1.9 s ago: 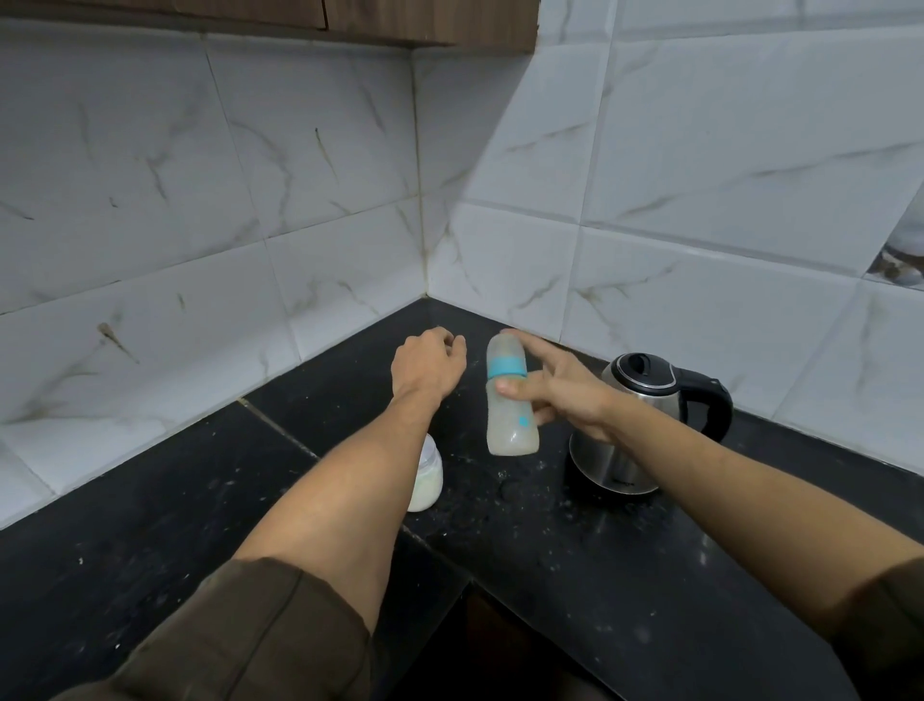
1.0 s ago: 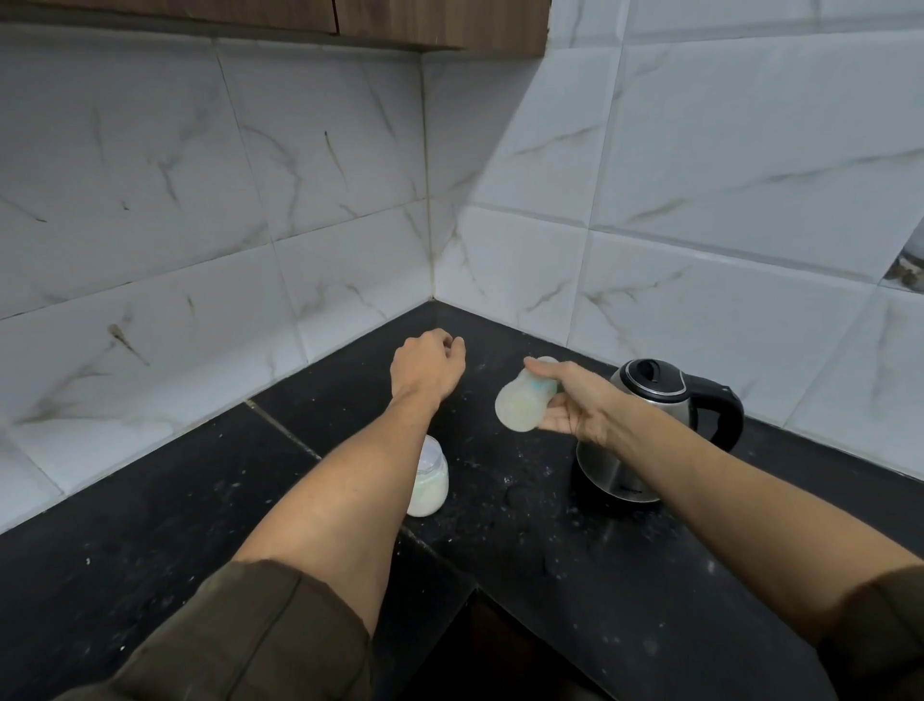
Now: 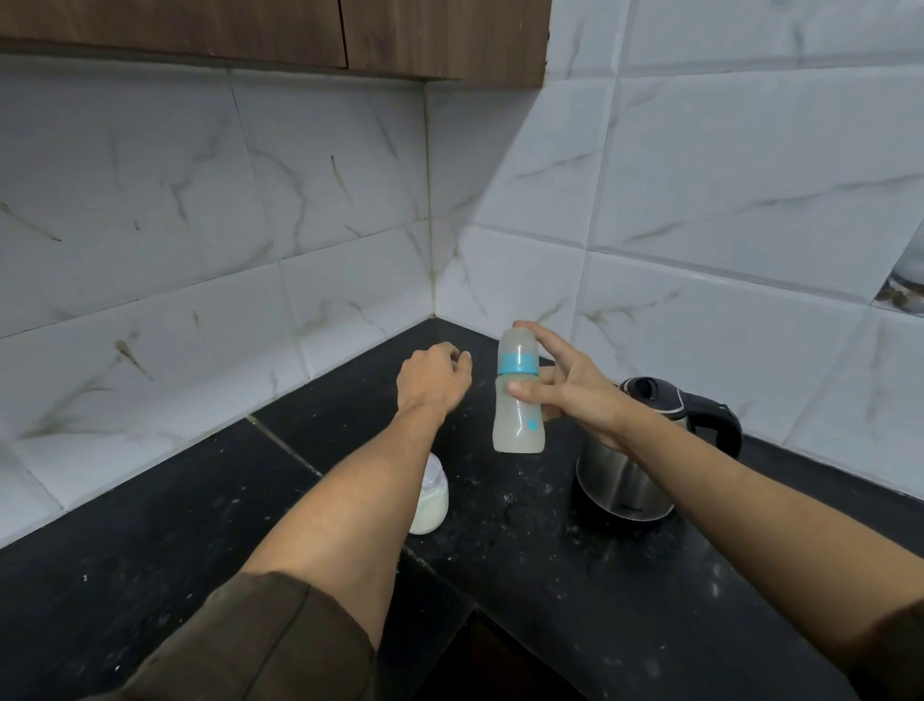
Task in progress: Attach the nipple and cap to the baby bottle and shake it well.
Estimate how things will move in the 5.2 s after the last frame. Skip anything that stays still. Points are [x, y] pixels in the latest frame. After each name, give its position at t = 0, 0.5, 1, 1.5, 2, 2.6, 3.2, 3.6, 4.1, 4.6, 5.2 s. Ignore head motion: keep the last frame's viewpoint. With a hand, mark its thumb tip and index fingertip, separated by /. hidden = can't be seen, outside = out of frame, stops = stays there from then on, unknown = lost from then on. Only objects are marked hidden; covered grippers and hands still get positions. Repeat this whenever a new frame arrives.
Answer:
baby bottle with turquoise collar: [518, 392] [530, 381] [537, 406] [525, 433] [520, 382] [522, 389] [527, 431] [521, 431] [538, 363] [515, 390] [534, 407]
right hand: [510, 383]/[521, 326] [519, 365]/[536, 328] [529, 384]/[534, 399] [509, 398]/[516, 410] [515, 367]/[534, 320] [512, 378]/[531, 335] [521, 394]/[523, 405] [514, 396]/[518, 409] [536, 342]/[567, 319] [510, 378]/[533, 328] [513, 413]/[551, 355]

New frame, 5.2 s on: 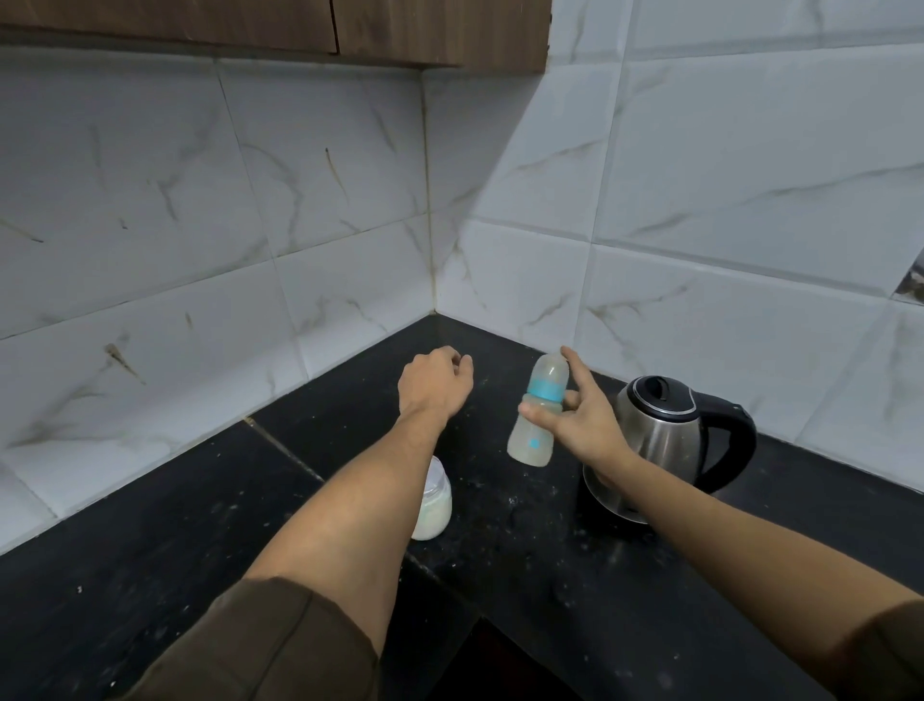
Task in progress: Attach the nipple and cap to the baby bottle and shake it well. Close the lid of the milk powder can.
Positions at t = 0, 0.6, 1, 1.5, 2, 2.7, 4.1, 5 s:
baby bottle with turquoise collar: [540, 411] [541, 465] [544, 483] [528, 485] stops
round lavender jar lid: [435, 471] [435, 471] [435, 471] [435, 471] [435, 471] [415, 467] stops
left hand: [465, 354]/[457, 361] [473, 379]/[469, 392] [461, 393]/[461, 406] [427, 365]/[427, 378] [364, 386]/[370, 393] [364, 405]/[364, 409] [412, 536]/[404, 484] [427, 525]/[407, 477]
right hand: [518, 417]/[556, 355] [521, 488]/[545, 439] [522, 507]/[547, 457] [491, 380]/[502, 376] [420, 441]/[431, 427] [400, 477]/[423, 455] [407, 505]/[418, 465] [415, 495]/[418, 461]

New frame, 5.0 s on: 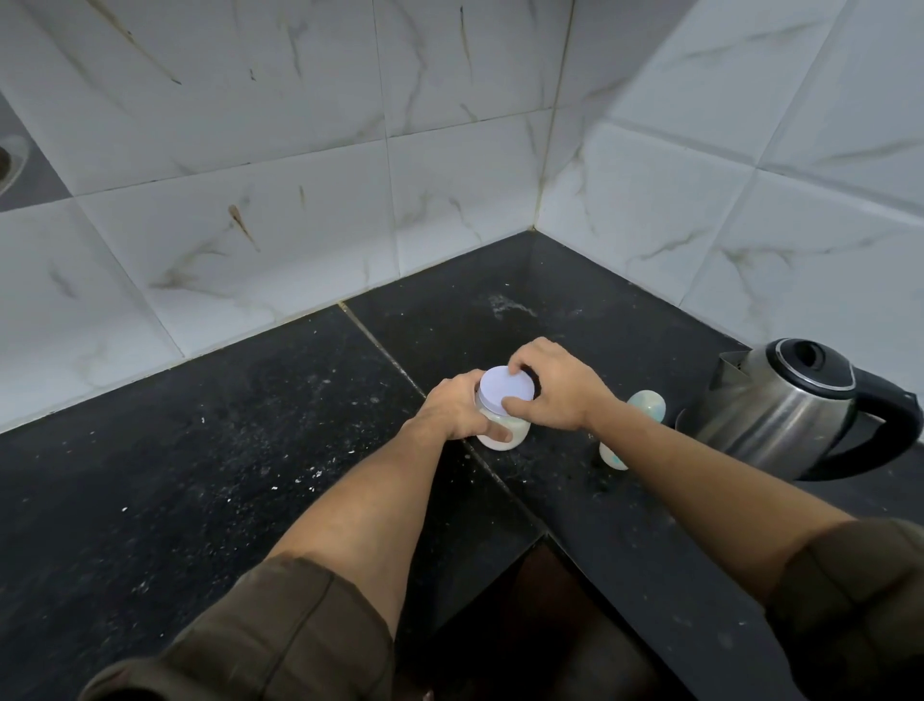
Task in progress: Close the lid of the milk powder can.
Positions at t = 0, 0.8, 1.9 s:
glass milk powder jar: [504, 421] [502, 422] [611, 373]
round lavender jar lid: [505, 386] [501, 384] [618, 341]
left hand: [509, 439]/[493, 390] [508, 439]/[490, 389] [567, 357]/[539, 313]
right hand: [504, 409]/[511, 377] [494, 414]/[506, 350] [606, 358]/[639, 330]

